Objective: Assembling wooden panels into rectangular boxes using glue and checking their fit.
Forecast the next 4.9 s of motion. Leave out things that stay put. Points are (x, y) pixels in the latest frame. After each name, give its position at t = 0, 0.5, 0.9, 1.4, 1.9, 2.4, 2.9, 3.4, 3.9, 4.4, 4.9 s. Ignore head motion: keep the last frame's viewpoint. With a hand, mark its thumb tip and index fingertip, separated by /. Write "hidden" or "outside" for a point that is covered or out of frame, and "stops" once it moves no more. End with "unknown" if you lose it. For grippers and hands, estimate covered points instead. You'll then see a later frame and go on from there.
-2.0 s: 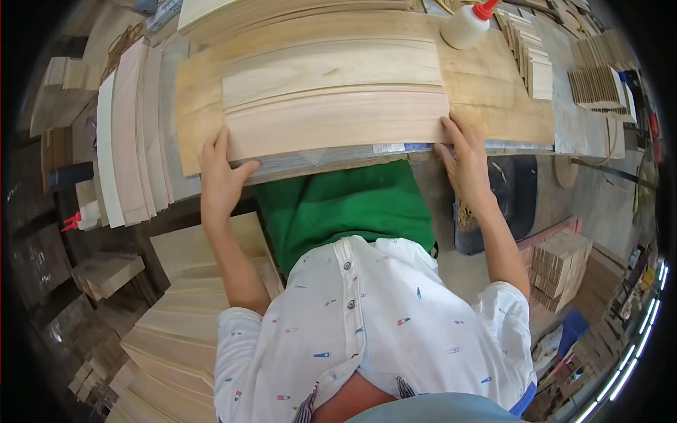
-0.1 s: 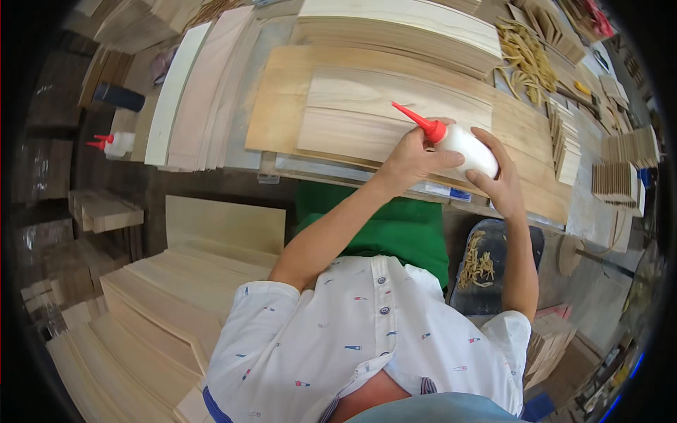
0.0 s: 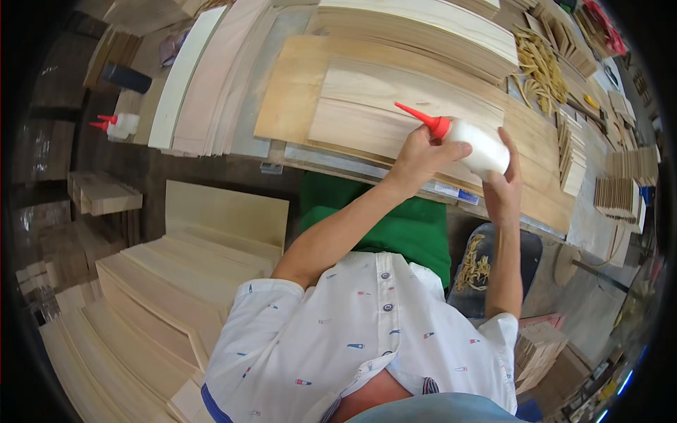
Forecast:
white glue bottle with red nozzle: (471, 145) (498, 104) (423, 45) (392, 38) (384, 39) (402, 42) (480, 74) (536, 105) (563, 129) (413, 77) (376, 73)
left hand: (467, 150)/(465, 131) (387, 160)/(397, 101) (366, 156)/(376, 99) unknown
right hand: (482, 171)/(489, 132) (511, 117)/(505, 95) (417, 46)/(429, 31) (384, 38)/(399, 25) (373, 43)/(392, 22) (393, 45)/(408, 27) (477, 76)/(490, 60) (539, 109)/(550, 94) (565, 133)/(566, 121) (409, 82)/(421, 65) (366, 81)/(384, 57)

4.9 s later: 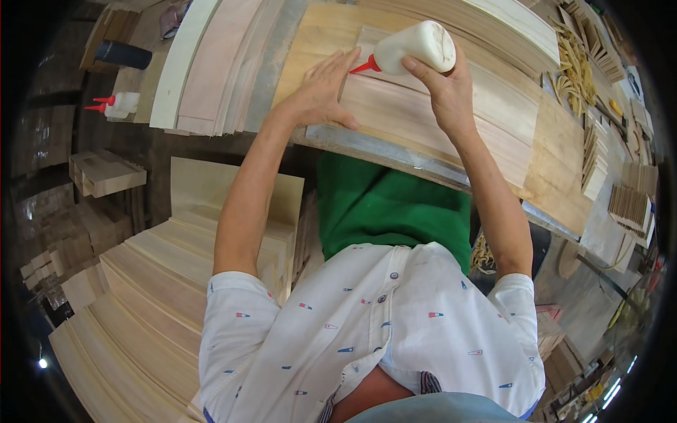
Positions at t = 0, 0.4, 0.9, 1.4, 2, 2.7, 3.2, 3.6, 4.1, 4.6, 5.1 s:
white glue bottle with red nozzle: (410, 50) (430, 55) (529, 115) (575, 148) (584, 171) (570, 145) (569, 160) (568, 174) (564, 193) (557, 219) (570, 206)
left hand: (355, 127)/(356, 49) (354, 127)/(356, 50) (346, 123)/(356, 52) (344, 122)/(354, 51) (393, 137)/(421, 76) (414, 148)/(443, 90) (416, 149)/(443, 90) unknown
right hand: (406, 59)/(425, 35) (426, 65)/(443, 41) (531, 125)/(545, 103) (579, 156)/(586, 138) (590, 178)/(589, 166) (576, 149)/(575, 144) (574, 165)/(575, 159) (573, 180)/(578, 173) (568, 199)/(574, 192) (561, 226)/(567, 218) (576, 219)/(578, 202)

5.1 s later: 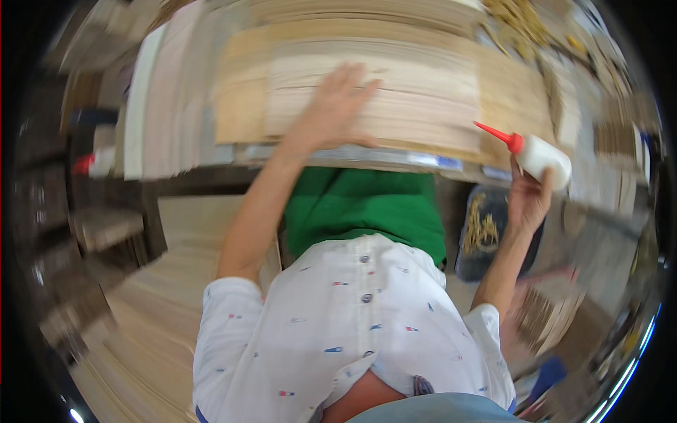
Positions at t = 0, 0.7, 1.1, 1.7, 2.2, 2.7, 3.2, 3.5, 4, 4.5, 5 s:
white glue bottle with red nozzle: (540, 158) (237, 75) (226, 86) (234, 41) (250, 12) outside (515, 49) (513, 68) (512, 62) stops
thin pink plywood strip: (166, 85) (166, 85) (166, 85) (166, 85) (166, 85) (166, 85) (166, 85) (166, 85) (154, 91) (158, 83) (362, 47)
right hand: (549, 170)/(549, 151) (259, 68)/(256, 41) (251, 86)/(242, 57) (256, 40)/(252, 9) (269, 11)/outside outside (514, 61)/(521, 43) (508, 59)/(510, 47) (481, 120)/(478, 108) (474, 128)/(471, 116) (515, 93)/(531, 61)

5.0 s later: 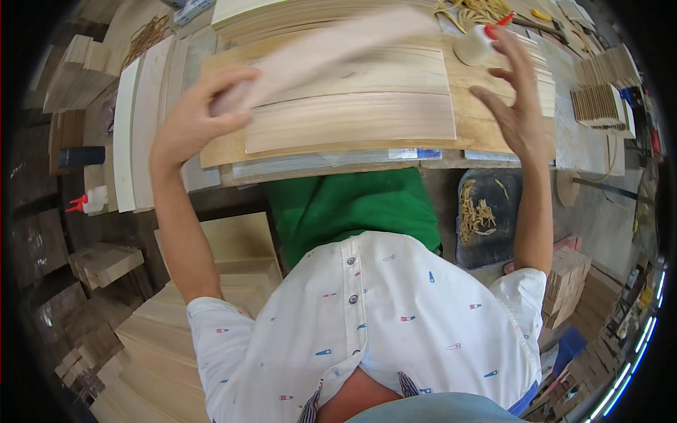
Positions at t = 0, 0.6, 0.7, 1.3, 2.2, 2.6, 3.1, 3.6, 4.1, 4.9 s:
thin pink plywood strip: (323, 53) (361, 89) (359, 86) (350, 84) (366, 86) (367, 89) (360, 85) (357, 86) (359, 86) (364, 86)
small square wooden end piece: hidden hidden hidden hidden (552, 99) (544, 101) (528, 114) (475, 113) stops
left hand: (246, 117)/(255, 76) (254, 110)/(262, 97) (244, 107)/(250, 95) (246, 103)/(248, 89) (311, 90)/(316, 78) (313, 87)/(315, 78) (319, 86)/(321, 77) (319, 85)/(321, 76) (318, 87)/(320, 76) (326, 113)/(330, 70)
right hand: (482, 73)/(492, 39) (468, 85)/(466, 79) (469, 85)/(468, 79) (468, 85)/(465, 79) (457, 85)/(453, 75) (536, 101)/(559, 99) (536, 123)/(536, 116) (480, 124)/(489, 111) (471, 122)/(481, 105) (552, 100)/(558, 100)

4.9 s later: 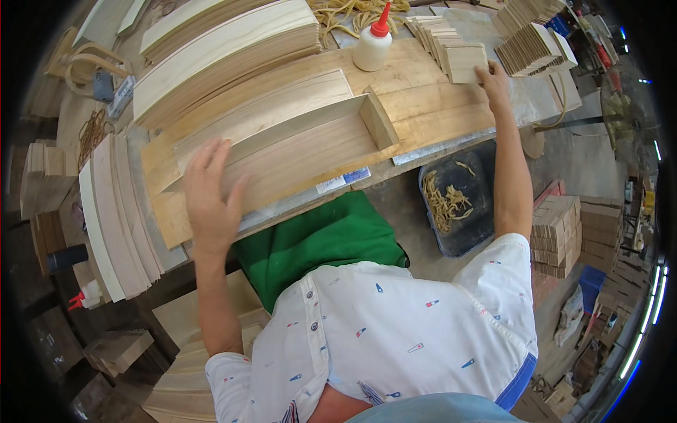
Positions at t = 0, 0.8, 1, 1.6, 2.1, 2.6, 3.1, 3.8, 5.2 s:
long pale wooden panel: (264, 109) (264, 109) (264, 109) (264, 109) (264, 109) (272, 112) (186, 85) (226, 119) (282, 151)
small square wooden end piece: (467, 62) (144, 236) (172, 221) (177, 212) (178, 213) (178, 213) (178, 213) (178, 213) hidden
left hand: (240, 179)/(225, 142) (166, 244)/(153, 238) (180, 235)/(173, 228) (187, 222)/(176, 214) (156, 177)/(135, 146) (236, 142)/(227, 107) (162, 66)/(162, 56) (310, 256)/(305, 202) unknown
right hand: (472, 65)/(480, 62) (409, 93)/(404, 75) (395, 98)/(388, 85) (393, 100)/(388, 86) (397, 103)/(391, 92) (430, 109)/(421, 99) (446, 96)/(432, 78) (369, 171)/(336, 79) (399, 158)/(365, 84)

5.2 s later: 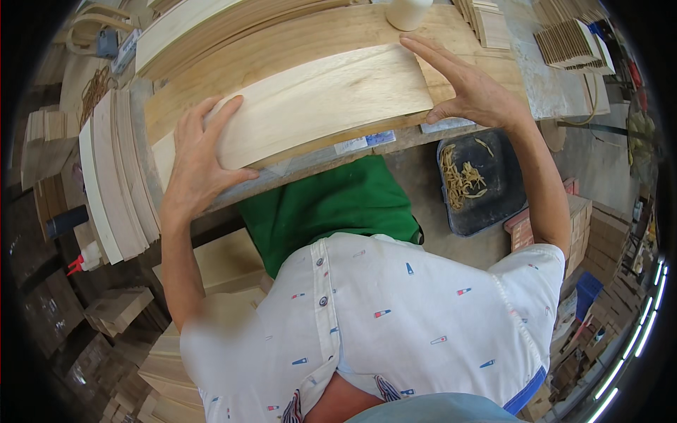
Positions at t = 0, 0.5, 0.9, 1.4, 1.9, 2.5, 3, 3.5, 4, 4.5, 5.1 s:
long pale wooden panel: (301, 104) (285, 109) (258, 116) (261, 113) (254, 116) (275, 113) (296, 132) (292, 128) (303, 122) (306, 117) (308, 129)
right hand: (432, 125)/(405, 40) (430, 120)/(399, 41) (438, 130)/(413, 42) (437, 129)/(414, 43) (431, 94)/(418, 39) (423, 62)/(409, 67) (432, 97)/(422, 94) (442, 86)/(425, 71) (420, 103)/(418, 31) (425, 25)/(413, 21) (450, 1)/(443, 2)

